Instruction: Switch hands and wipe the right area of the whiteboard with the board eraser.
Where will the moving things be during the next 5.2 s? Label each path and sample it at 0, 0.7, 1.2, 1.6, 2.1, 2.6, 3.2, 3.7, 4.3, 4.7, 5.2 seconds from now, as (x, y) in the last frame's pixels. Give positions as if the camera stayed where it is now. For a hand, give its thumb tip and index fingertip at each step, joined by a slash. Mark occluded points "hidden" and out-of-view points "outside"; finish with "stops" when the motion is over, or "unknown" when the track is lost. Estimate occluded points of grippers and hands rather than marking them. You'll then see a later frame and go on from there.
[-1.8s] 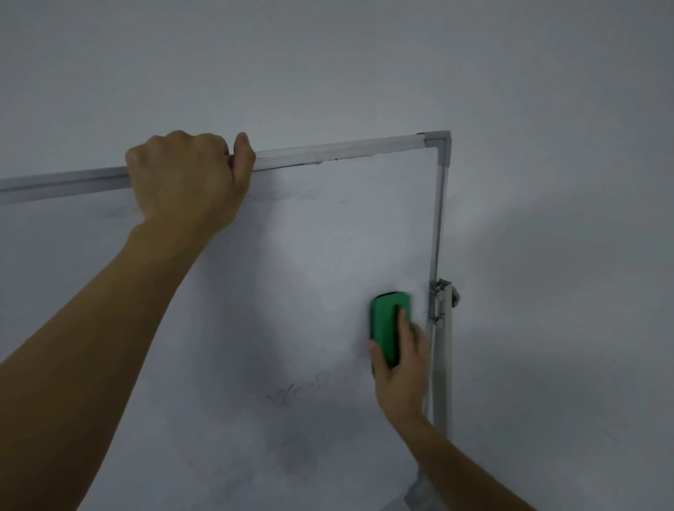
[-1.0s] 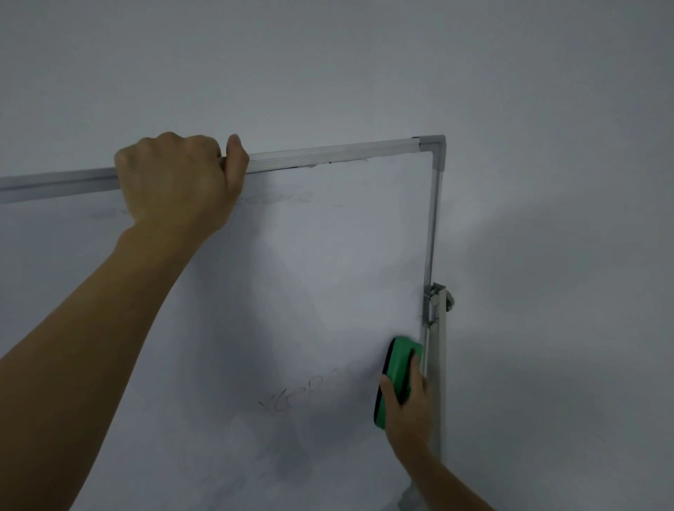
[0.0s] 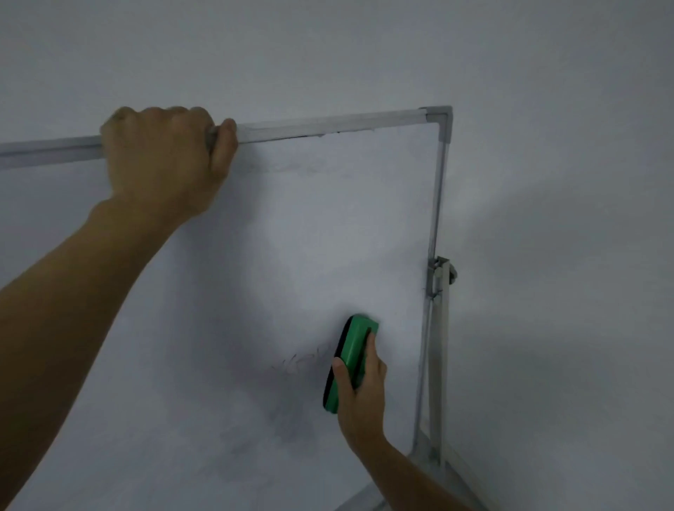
green and black board eraser: (350, 362) (392, 377) (369, 393) (338, 366) (349, 359) (330, 379) (348, 397) (331, 409) (323, 425) (295, 374) (283, 379)
whiteboard on wheeled stand: (195, 327) (169, 329) (166, 329) (167, 331) (161, 335) (160, 336) (156, 340) (152, 341) (137, 351) (130, 354) (121, 364)
left hand: (228, 110)/(194, 144) (182, 116)/(156, 141) (179, 115)/(158, 137) (180, 118)/(158, 136) (174, 119)/(155, 139) (175, 120)/(153, 136) (176, 120)/(154, 135) (175, 120)/(154, 133) (173, 119)/(153, 134) (124, 117)/(105, 145) (116, 115)/(99, 149)
right hand: (338, 361)/(373, 337) (389, 359)/(419, 363) (360, 381)/(396, 374) (325, 366)/(362, 342) (336, 353)/(377, 337) (319, 374)/(358, 353) (343, 381)/(376, 376) (326, 390)/(359, 382) (313, 407)/(351, 394) (281, 375)/(322, 342) (270, 380)/(312, 345)

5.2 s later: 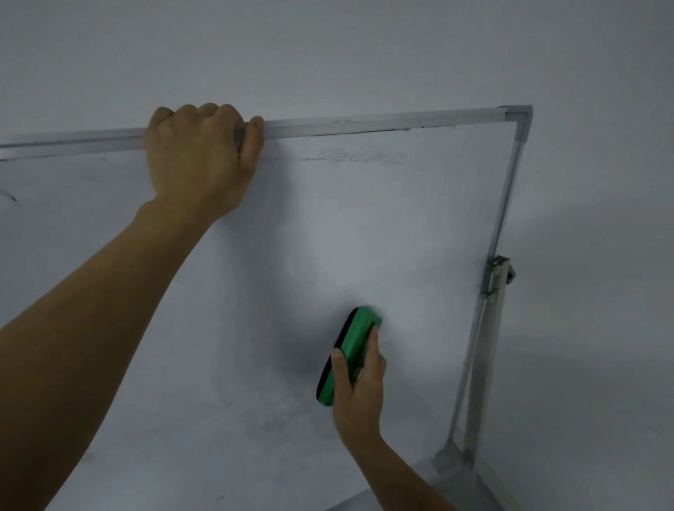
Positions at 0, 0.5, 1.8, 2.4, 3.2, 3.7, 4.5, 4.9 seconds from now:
green and black board eraser: (348, 355) (340, 361) (368, 388) (347, 388) (368, 364) (394, 343) (371, 349) (381, 376)
whiteboard on wheeled stand: (232, 318) (230, 323) (219, 325) (221, 322) (219, 323) (224, 322) (227, 329) (226, 328)
right hand: (337, 353)/(374, 328) (327, 358)/(364, 329) (358, 382)/(401, 367) (327, 391)/(368, 362) (345, 370)/(378, 340) (373, 348)/(411, 320) (353, 361)/(374, 327) (363, 397)/(381, 353)

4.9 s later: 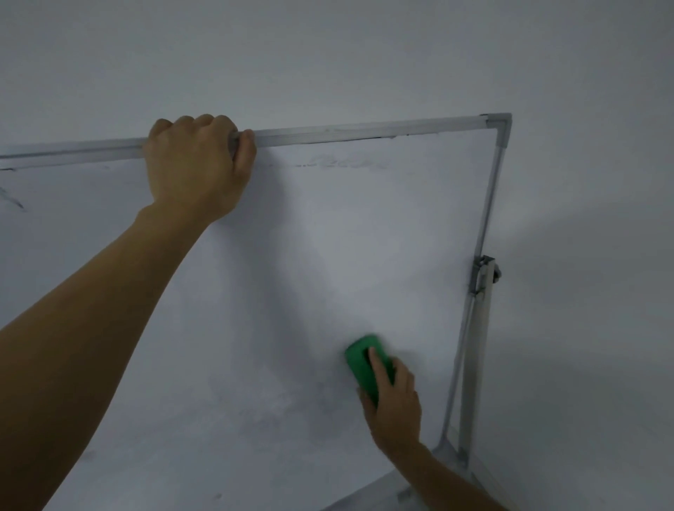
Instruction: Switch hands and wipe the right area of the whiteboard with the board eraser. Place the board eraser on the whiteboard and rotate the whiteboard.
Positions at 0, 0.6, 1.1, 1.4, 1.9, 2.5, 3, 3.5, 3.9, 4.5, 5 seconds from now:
green and black board eraser: (373, 372) (439, 327) (438, 256) (317, 270) (338, 275) (354, 285) (299, 244) (294, 217) (151, 216) stops
whiteboard on wheeled stand: (221, 322) (255, 305) (283, 294) (289, 292) (273, 308) (317, 297) (317, 297) (307, 289) (326, 286) (278, 349) (239, 462)
left hand: (248, 122)/(226, 138) (253, 114)/(230, 146) (251, 106)/(230, 145) (256, 108)/(231, 144) (212, 113)/(187, 148) (375, 217)/(356, 196) (374, 186)/(338, 156) (381, 190)/(355, 149) (436, 231)/(426, 229) (380, 347)/(382, 304) (378, 422)/(370, 350)
right hand: (356, 393)/(373, 350) (428, 321)/(463, 300) (431, 253)/(471, 224) (350, 268)/(340, 241) (366, 276)/(364, 247) (406, 283)/(401, 217) (463, 202)/(455, 193) (477, 192)/(478, 199) (481, 196)/(485, 217) (520, 202)/(525, 232) (598, 233)/(546, 268)

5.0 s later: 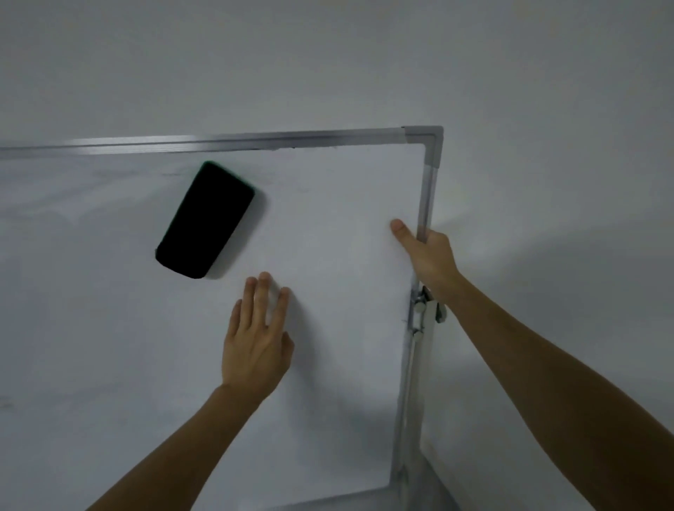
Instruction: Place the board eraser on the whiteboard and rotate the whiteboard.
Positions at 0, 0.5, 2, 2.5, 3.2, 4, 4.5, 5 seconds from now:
whiteboard on wheeled stand: (179, 327) (146, 363) (203, 298) (266, 296) (278, 400) hidden hidden hidden
left hand: (283, 340)/(278, 292) (272, 344)/(240, 295) (377, 280)/(358, 271) (413, 293)/(398, 295) (521, 405)/(495, 407) unknown
right hand: (394, 217)/(398, 245) (365, 261)/(366, 277) (356, 349)/(359, 340) (385, 365)/(392, 362) (454, 488)/(459, 474) outside unknown

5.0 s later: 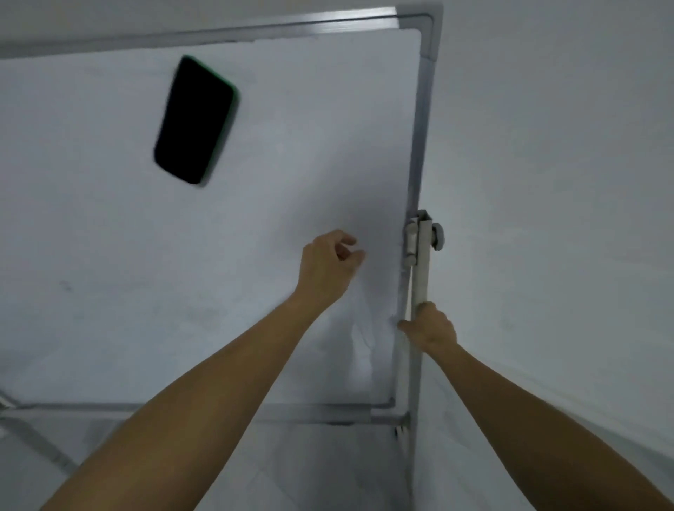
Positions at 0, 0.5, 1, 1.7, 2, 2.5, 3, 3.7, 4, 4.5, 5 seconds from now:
whiteboard on wheeled stand: (184, 242) (198, 243) (198, 243) (14, 236) outside outside outside (68, 198) (80, 201) (161, 208) (267, 226)
left hand: (361, 249)/(355, 242) (35, 330)/(37, 337) outside outside outside outside outside (23, 224)/(35, 214) (67, 221)/(76, 208) (133, 220)/(142, 206) (209, 236)/(221, 237)
right hand: (396, 319)/(420, 315) (145, 353)/(163, 339) outside outside outside outside/(32, 335) (1, 332)/(50, 322) (43, 306)/(77, 305) (66, 324)/(101, 326) (135, 307)/(178, 300) (218, 291)/(256, 291)

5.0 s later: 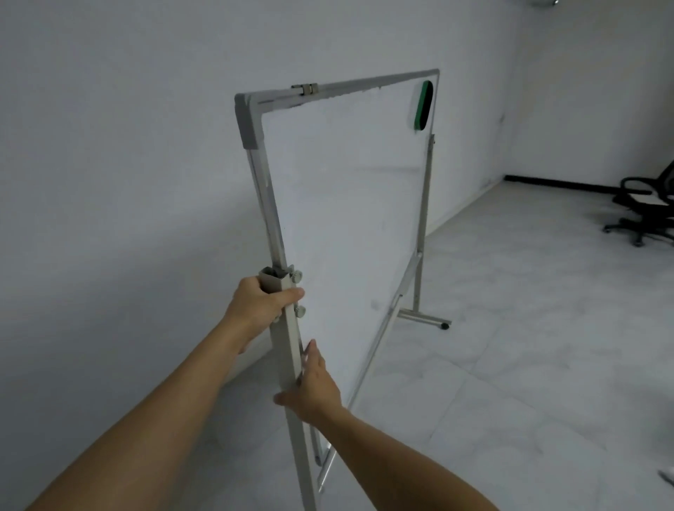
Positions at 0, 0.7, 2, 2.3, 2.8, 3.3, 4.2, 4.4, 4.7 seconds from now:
whiteboard on wheeled stand: (358, 221) (434, 190) (417, 208) (417, 208) (417, 208) (579, 124) (572, 118) (576, 114) (574, 110)
left hand: (304, 291)/(294, 293) (397, 214)/(387, 218) (579, 165)/(583, 153) (611, 156)/(611, 149) (638, 138)/(628, 137) (632, 128)/(629, 129) (618, 115)/(618, 114) (618, 112)/(618, 112) (613, 109)/(611, 109)
right hand: (270, 400)/(307, 339) (410, 295)/(419, 270) (655, 202)/(664, 206) (639, 190)/(643, 195) (655, 178)/(660, 180) (613, 168)/(608, 166) (604, 149)/(603, 150) (604, 145)/(604, 147) (601, 139)/(600, 142)

